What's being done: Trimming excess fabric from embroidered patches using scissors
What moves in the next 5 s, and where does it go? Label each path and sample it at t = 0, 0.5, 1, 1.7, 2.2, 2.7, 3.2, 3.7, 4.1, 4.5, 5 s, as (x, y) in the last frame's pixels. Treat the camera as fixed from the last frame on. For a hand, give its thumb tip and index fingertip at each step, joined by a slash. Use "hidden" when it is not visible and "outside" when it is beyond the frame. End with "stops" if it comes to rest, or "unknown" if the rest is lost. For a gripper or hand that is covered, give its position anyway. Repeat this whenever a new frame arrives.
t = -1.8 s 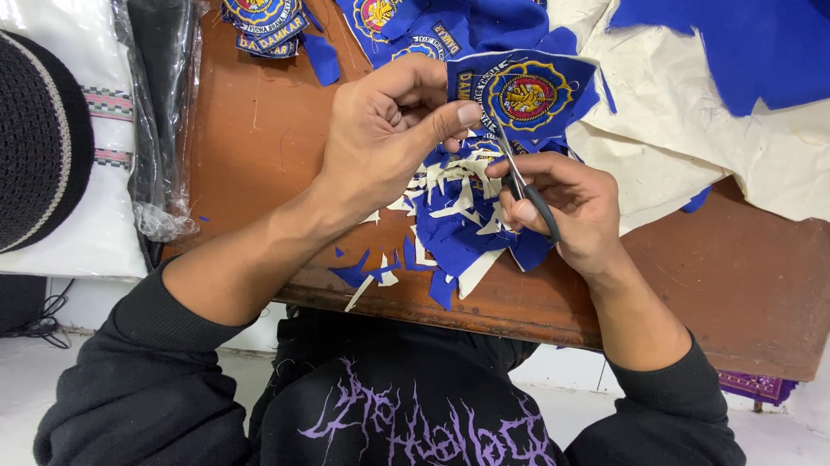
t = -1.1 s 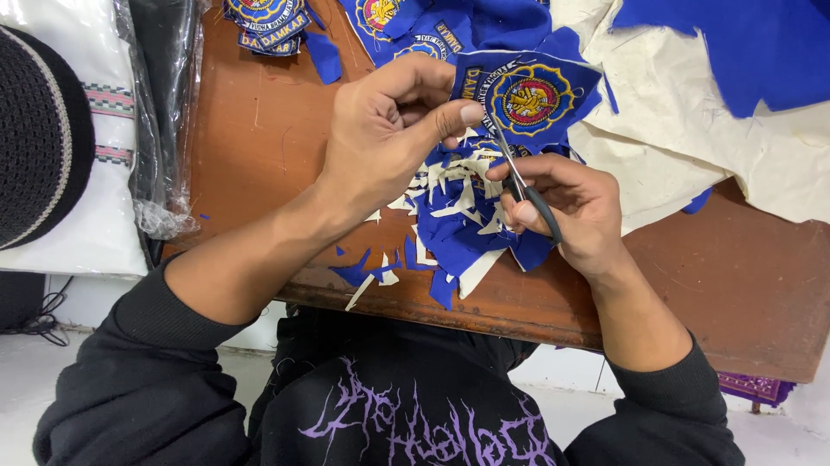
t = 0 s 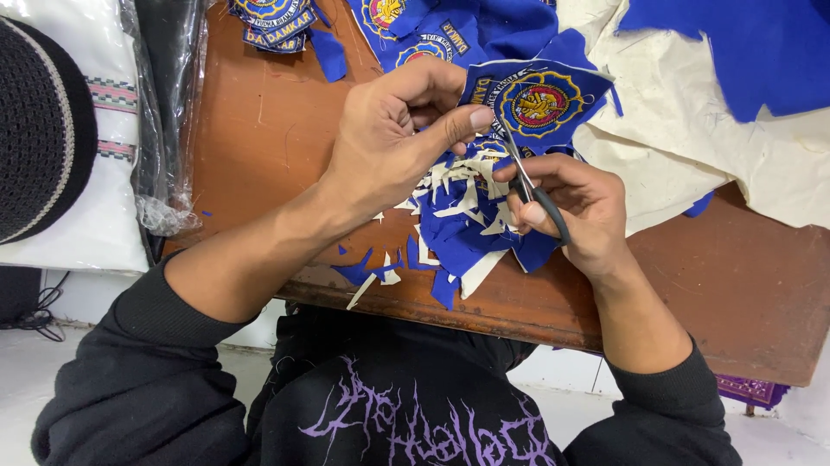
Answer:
blue embroidered DAMKAR patch: (532, 102) (531, 101) (532, 107) (536, 111) (533, 110) (529, 95) (518, 96) (494, 67) (522, 122) (510, 137) (529, 128)
black-handled scissors: (525, 183) (526, 183) (525, 184) (528, 187) (526, 185) (524, 179) (526, 174) (535, 166) (588, 134) (577, 147) (588, 144)
left hand: (489, 117)/(473, 101) (488, 116)/(470, 103) (488, 120)/(470, 103) (490, 126)/(471, 111) (489, 124)/(472, 105) (491, 119)/(474, 78) (496, 135)/(483, 97) (474, 98)/(473, 62) (507, 148)/(492, 133) (507, 174)/(515, 132) (507, 140)/(502, 126)
right hand: (520, 207)/(506, 178) (519, 206)/(503, 178) (521, 208)/(504, 180) (523, 209)/(506, 179) (520, 210)/(503, 180) (514, 202)/(502, 171) (523, 205)/(506, 167) (525, 190)/(510, 153) (541, 158)/(575, 120) (525, 165)/(565, 122) (536, 160)/(580, 118)

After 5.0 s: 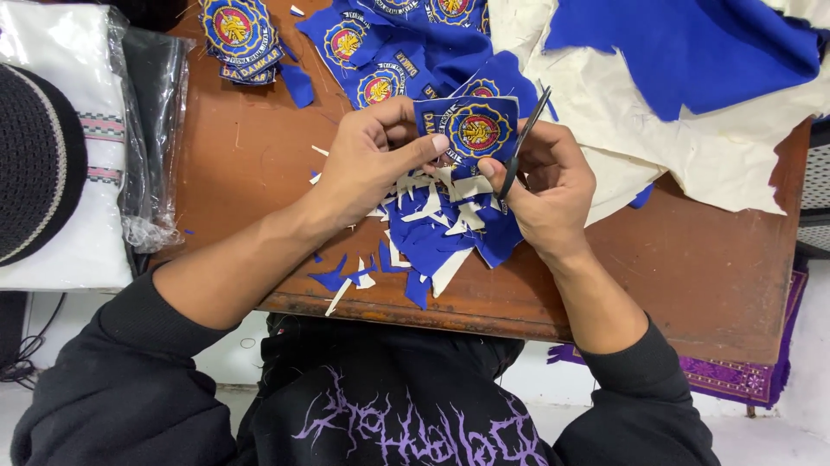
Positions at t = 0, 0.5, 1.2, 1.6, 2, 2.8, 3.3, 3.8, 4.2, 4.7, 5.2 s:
blue embroidered DAMKAR patch: (468, 132) (445, 85) (448, 89) (457, 102) (469, 117) (477, 127) (477, 127) (472, 127) (471, 129) stops
black-handled scissors: (520, 142) (531, 142) (481, 181) (483, 195) (485, 191) (490, 195) (490, 195) (487, 193) stops
left hand: (448, 142)/(445, 132) (414, 100)/(401, 105) (415, 103)/(406, 103) (424, 112)/(414, 113) (437, 130)/(420, 119) (444, 143)/(432, 129) (442, 140)/(429, 132) (438, 137)/(433, 125) (437, 133)/(429, 127) (437, 141)/(420, 135) (435, 137)/(427, 126)
right hand: (479, 159)/(511, 121) (519, 167)/(520, 122) (470, 215)/(479, 182) (471, 226)/(476, 191) (473, 224)/(474, 182) (481, 225)/(470, 179) (480, 228)/(468, 184) (478, 226)/(469, 182) (475, 224)/(474, 187) (474, 227)/(470, 191) (473, 224)/(485, 208)

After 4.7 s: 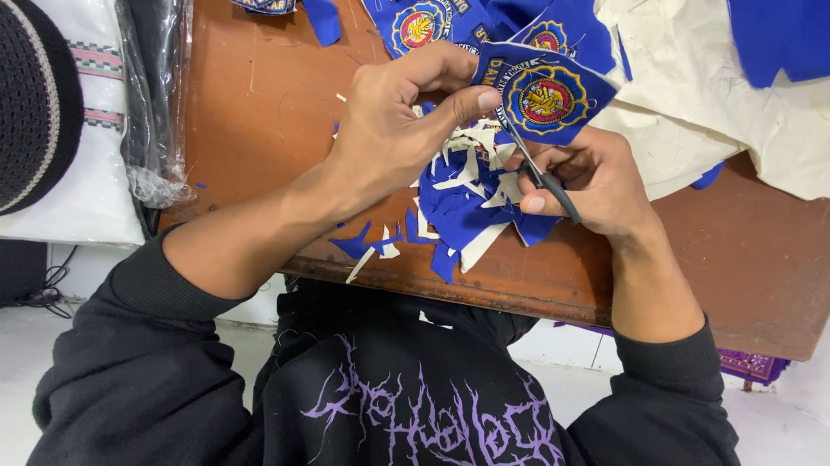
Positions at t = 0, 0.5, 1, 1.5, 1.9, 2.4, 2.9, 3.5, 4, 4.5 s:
blue embroidered DAMKAR patch: (541, 96) (538, 96) (536, 76) (530, 55) (542, 82) (549, 94) (544, 98) (540, 95) (533, 72) (539, 78)
left hand: (494, 100)/(472, 92) (494, 97)/(483, 80) (490, 82)/(483, 77) (486, 73)/(476, 56) (499, 97)/(481, 84) (503, 107)/(486, 98) (498, 105)/(484, 98) (496, 102)/(476, 98) (493, 87)/(479, 82) (494, 97)/(474, 89)
right hand: (520, 203)/(518, 160) (519, 201)/(533, 181) (518, 201)/(517, 161) (514, 196)/(516, 158) (527, 201)/(517, 149) (523, 203)/(514, 148) (519, 205)/(511, 148) (517, 202)/(512, 154) (524, 202)/(518, 142) (523, 200)/(511, 154)

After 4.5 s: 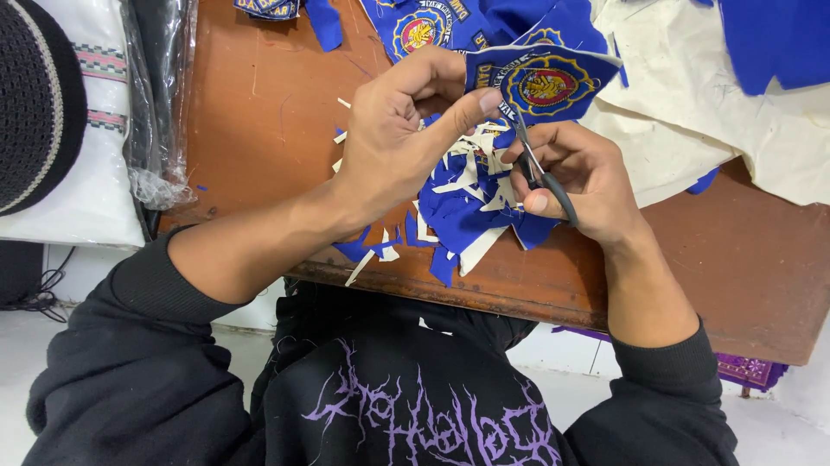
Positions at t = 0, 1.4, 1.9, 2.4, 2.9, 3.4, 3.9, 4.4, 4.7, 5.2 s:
blue embroidered DAMKAR patch: (538, 83) (517, 49) (538, 106) (520, 126) (520, 129) (519, 118) (490, 140) (486, 144) (487, 141) (483, 125)
black-handled scissors: (534, 166) (535, 156) (615, 106) (597, 131) (598, 134) (577, 133) (571, 139) (578, 149) (585, 154) (579, 133)
left hand: (495, 101)/(475, 93) (480, 80)/(456, 69) (513, 128)/(497, 111) (515, 147)/(506, 137) (523, 152)/(493, 140) (519, 140)/(479, 136) (516, 137)/(504, 118) (516, 135)/(485, 143) (517, 132)/(517, 121) (508, 117)/(494, 121)
right hand: (522, 203)/(511, 158) (505, 179)/(513, 146) (552, 123)/(592, 93) (542, 144)/(583, 113) (542, 146)/(582, 115) (526, 148)/(570, 113) (523, 147)/(558, 112) (526, 151)/(571, 121) (528, 149)/(578, 123) (530, 149)/(583, 94)

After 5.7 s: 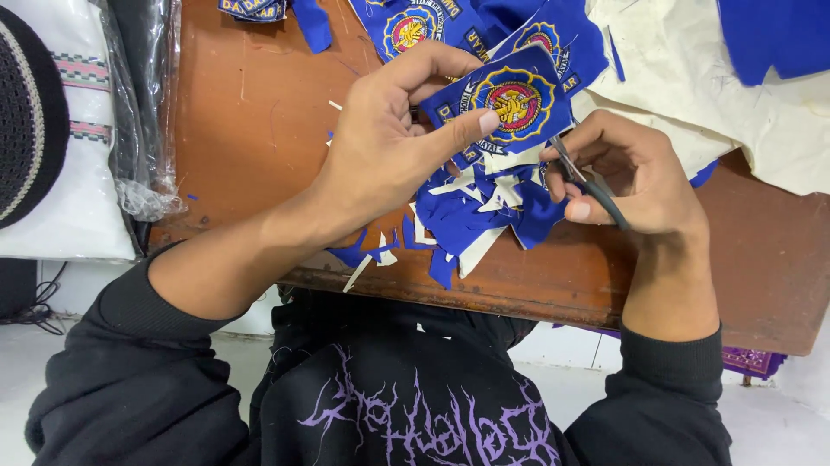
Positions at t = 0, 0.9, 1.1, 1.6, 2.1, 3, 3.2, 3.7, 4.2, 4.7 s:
blue embroidered DAMKAR patch: (502, 109) (527, 121) (528, 116) (531, 110) (543, 119) (547, 125) (541, 107) stops
black-handled scissors: (581, 180) (550, 195) (544, 196) (548, 187) (548, 188) (542, 184) stops
left hand: (496, 117)/(482, 82) (503, 124)/(491, 73) (502, 125)/(482, 80) (505, 133)/(488, 93) (506, 134)/(476, 102) (506, 142)/(495, 119) (505, 135)/(484, 101) (506, 138)/(474, 105) (503, 135)/(466, 104) (504, 135)/(458, 108)
right hand: (564, 213)/(553, 161) (544, 231)/(512, 178) (537, 229)/(506, 172) (533, 216)/(536, 201) (539, 220)/(510, 179) (536, 219)/(507, 180) (525, 215)/(538, 207) (545, 226)/(535, 214) (540, 227)/(507, 188) (541, 229)/(505, 167)

